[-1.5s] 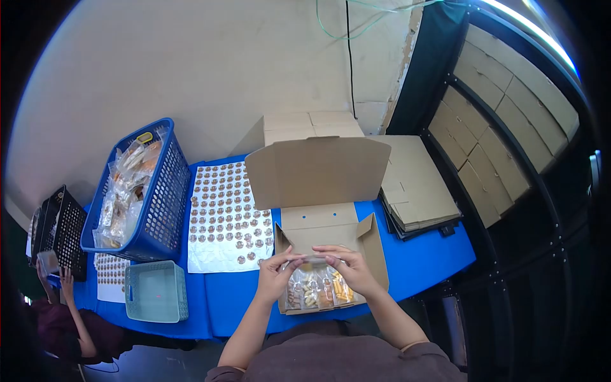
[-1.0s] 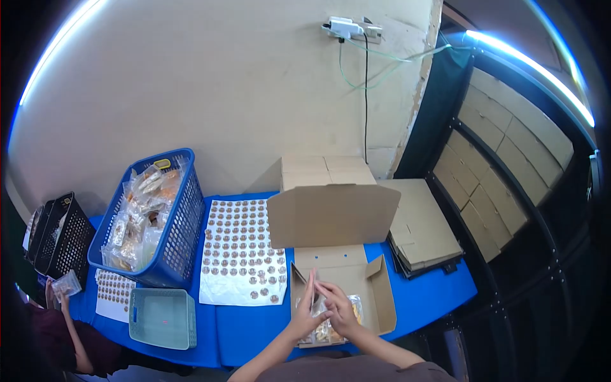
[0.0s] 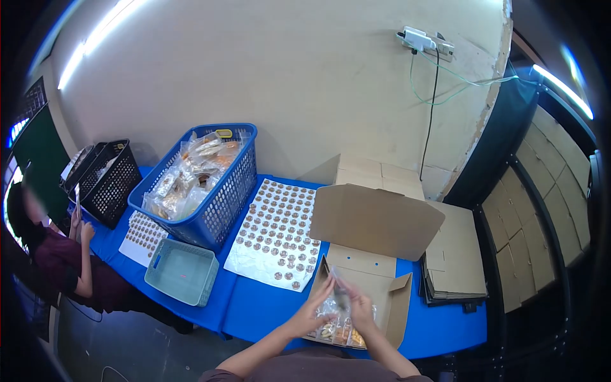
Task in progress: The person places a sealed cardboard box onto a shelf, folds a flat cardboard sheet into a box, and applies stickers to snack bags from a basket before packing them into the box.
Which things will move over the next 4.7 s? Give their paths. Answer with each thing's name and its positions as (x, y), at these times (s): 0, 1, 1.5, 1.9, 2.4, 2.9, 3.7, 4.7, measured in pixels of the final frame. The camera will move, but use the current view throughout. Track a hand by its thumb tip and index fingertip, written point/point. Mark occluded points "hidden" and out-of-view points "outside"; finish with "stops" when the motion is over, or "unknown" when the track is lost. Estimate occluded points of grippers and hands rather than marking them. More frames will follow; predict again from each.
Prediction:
clear bag of multicolored candies: (340, 297) (346, 302) (361, 300) (366, 323) (377, 325) (376, 324) (367, 321) hidden
left hand: (338, 314)/(333, 281) (345, 316)/(345, 299) (353, 309)/(351, 295) (346, 332)/(352, 321) (358, 342)/(360, 334) (352, 338)/(354, 326) (181, 232)/(186, 228) (164, 193)/(166, 195)
right hand: (352, 290)/(339, 283) (374, 286)/(360, 282) (372, 294)/(365, 290) (375, 326)/(389, 307) (367, 333)/(374, 329) (368, 331)/(373, 321) (350, 319)/(362, 301) (176, 188)/(172, 171)

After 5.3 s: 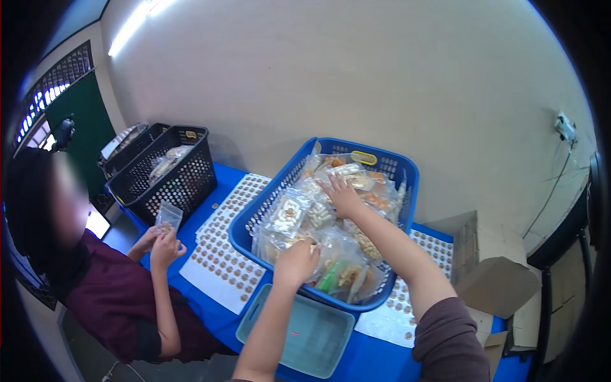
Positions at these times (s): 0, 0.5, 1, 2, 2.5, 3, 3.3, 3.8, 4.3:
clear bag of orange snack balls: hidden hidden hidden (358, 142) (377, 163) (388, 180) (360, 261) (307, 338) outside
bunch of clear snack bags: (351, 185) (351, 185) (349, 175) (342, 199) (342, 211) stops
left hand: (319, 248)/(312, 246) (317, 240)/(313, 238) (314, 239)/(311, 241) (311, 240)/(307, 241) (310, 239)/(308, 240) (309, 239)/(308, 239) (308, 254)/(345, 250) (315, 348)/(308, 326) outside/(428, 373)
right hand: (336, 208)/(319, 180) (331, 203)/(314, 185) (344, 182)/(329, 166) (368, 158)/(368, 168) (398, 166)/(390, 170) (414, 172)/(410, 175) (396, 281)/(391, 273) (401, 368)/(401, 357) outside/(448, 372)

